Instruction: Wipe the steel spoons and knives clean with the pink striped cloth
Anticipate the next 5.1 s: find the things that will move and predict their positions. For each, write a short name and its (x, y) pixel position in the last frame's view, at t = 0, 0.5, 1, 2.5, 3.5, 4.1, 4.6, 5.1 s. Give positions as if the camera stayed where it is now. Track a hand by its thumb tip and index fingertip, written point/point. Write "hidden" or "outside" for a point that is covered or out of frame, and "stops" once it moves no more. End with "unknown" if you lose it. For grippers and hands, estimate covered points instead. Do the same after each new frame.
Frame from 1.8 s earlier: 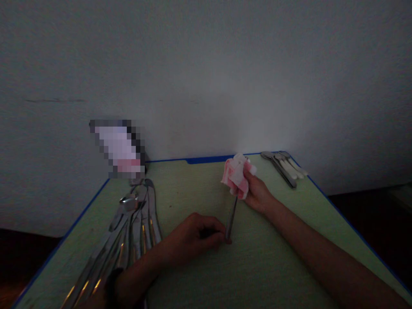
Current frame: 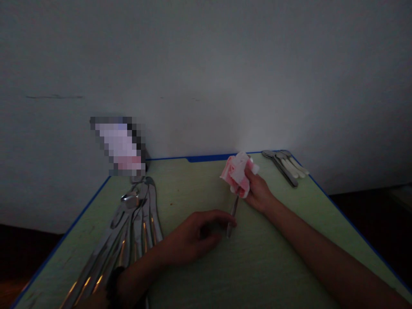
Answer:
pink and white striped cloth: (238, 174) (232, 182) (232, 180) (234, 175) (223, 187) (231, 177) (241, 171) (242, 172)
steel spoon: (236, 203) (221, 209) (224, 211) (229, 206) (228, 191) (229, 204) (235, 200) (242, 202)
left hand: (223, 238)/(234, 224) (223, 237)/(226, 233) (225, 240)/(227, 241) (225, 255)/(231, 255) (223, 236)/(231, 239) (226, 246)/(234, 248) (221, 248)/(228, 257) (225, 237)/(237, 224)
right hand: (244, 166)/(239, 166) (236, 178)/(238, 167) (242, 167)/(235, 168) (246, 164)/(236, 167) (229, 180)/(223, 181) (234, 175)/(232, 171) (248, 164)/(241, 163) (246, 165)/(241, 167)

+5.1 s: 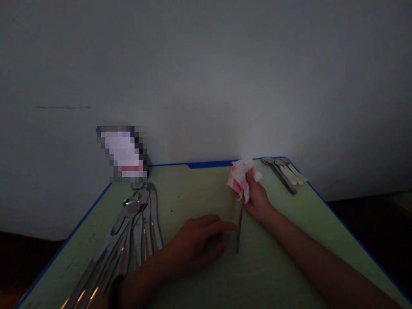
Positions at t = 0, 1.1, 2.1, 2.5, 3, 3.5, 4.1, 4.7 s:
pink and white striped cloth: (241, 179) (229, 191) (241, 179) (225, 192) (237, 177) (240, 179) (231, 183) (240, 179)
steel spoon: (241, 209) (211, 214) (232, 212) (228, 205) (231, 208) (233, 210) (227, 206) (231, 210)
left hand: (225, 245)/(237, 232) (213, 227)/(207, 239) (224, 259)/(234, 258) (227, 250)/(229, 252) (230, 258)/(231, 260) (228, 264)/(231, 268) (224, 239)/(231, 244) (218, 262)/(227, 266)
right hand: (245, 172)/(241, 174) (233, 187)/(229, 179) (246, 171)/(242, 170) (231, 186)/(225, 185) (248, 170)/(240, 169) (244, 173)/(240, 171) (235, 180)/(228, 180) (246, 172)/(241, 173)

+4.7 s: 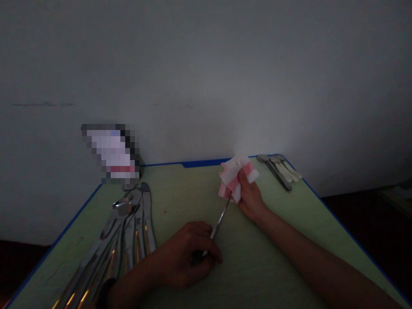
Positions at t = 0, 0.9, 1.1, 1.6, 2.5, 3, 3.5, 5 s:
pink and white striped cloth: (235, 177) (226, 193) (209, 228) (209, 239) (259, 235) (214, 223) (200, 230) (260, 222)
steel spoon: (225, 209) (229, 207) (195, 196) (199, 199) (208, 205) hidden hidden (208, 189)
left hand: (213, 262)/(221, 266) (196, 218)/(193, 229) (158, 157)/(173, 164) (178, 226)/(167, 239) (171, 196)/(166, 226) (193, 206)/(178, 234) (176, 184)/(162, 221) (180, 192)/(165, 210)
right hand: (241, 170)/(236, 171) (226, 187)/(219, 192) (205, 218)/(209, 223) (224, 233)/(223, 237) (247, 224)/(246, 233) (213, 229)/(218, 187) (192, 216)/(195, 200) (238, 201)/(241, 207)

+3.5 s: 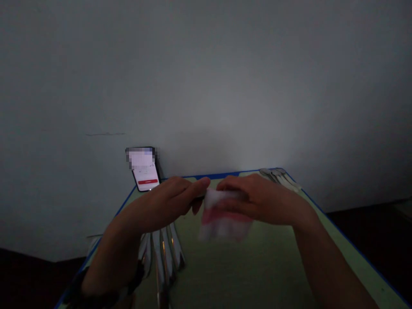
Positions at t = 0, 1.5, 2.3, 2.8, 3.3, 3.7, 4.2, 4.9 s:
pink and white striped cloth: (224, 216) (264, 215) (261, 212) (246, 224) (254, 212) (245, 214) (245, 209) (249, 216)
steel spoon: hidden (226, 192) (224, 188) (225, 186) (227, 184) (224, 186) (220, 185) (222, 192)
left hand: (207, 186)/(197, 212) (208, 193)/(195, 208) (203, 187)/(195, 203) (225, 190)/(213, 207) unknown
right hand: (220, 205)/(218, 199) (248, 199)/(250, 206) (244, 196)/(251, 203) (233, 203)/(233, 209) (239, 193)/(241, 199) (232, 198)/(234, 203) (231, 196)/(235, 202) (232, 198)/(238, 206)

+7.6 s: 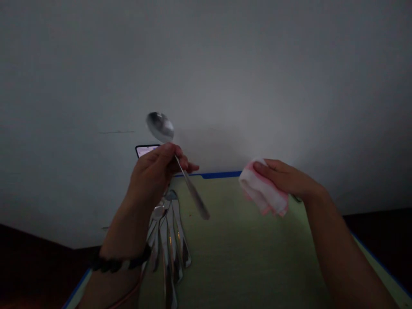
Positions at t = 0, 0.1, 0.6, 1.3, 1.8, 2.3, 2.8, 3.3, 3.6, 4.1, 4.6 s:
pink and white striped cloth: (263, 189) (255, 177) (254, 155) (231, 168) (220, 188) (224, 202) (225, 200) (245, 176) (224, 176) (232, 212) (229, 207)
steel spoon: (179, 163) (194, 177) (210, 171) (198, 171) (191, 175) (194, 176) (196, 179) (201, 189) (207, 186) (208, 187) (208, 183)
left hand: (180, 150)/(187, 161) (201, 165)/(201, 178) (212, 172)/(211, 184) (201, 175)/(200, 184) (196, 179)/(192, 190) (198, 180)/(195, 191) (200, 181)/(196, 193) (202, 190)/(203, 198) (208, 189)/(204, 203) (208, 194)/(203, 208) (206, 195)/(207, 204)
right hand: (255, 166)/(252, 181) (260, 152)/(249, 166) (268, 148)/(256, 144) (246, 160)/(244, 162) (223, 195)/(223, 177) (229, 206)/(222, 195) (238, 196)/(231, 194) (251, 154)/(248, 161) (231, 161)/(224, 164) (220, 203)/(213, 189) (223, 193)/(228, 201)

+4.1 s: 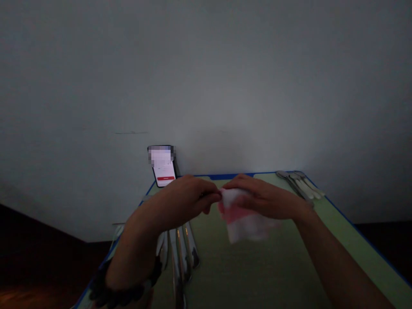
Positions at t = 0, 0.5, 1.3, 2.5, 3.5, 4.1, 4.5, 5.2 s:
pink and white striped cloth: (243, 217) (240, 212) (240, 180) (259, 158) (246, 166) (235, 199) (236, 219) (259, 211)
steel spoon: (219, 191) (219, 187) (220, 179) (240, 178) (251, 164) (226, 177) (223, 185) (228, 184)
left hand: (218, 198)/(213, 211) (217, 199)/(217, 208) (213, 183)/(210, 191) (237, 183)/(235, 195) (242, 208)/(244, 219) unknown
right hand: (231, 208)/(223, 193) (234, 198)/(238, 205) (247, 172)/(240, 168) (279, 158)/(257, 161) (253, 164)/(239, 158) (239, 191)/(236, 192) (233, 200)/(229, 203) (250, 193)/(249, 202)

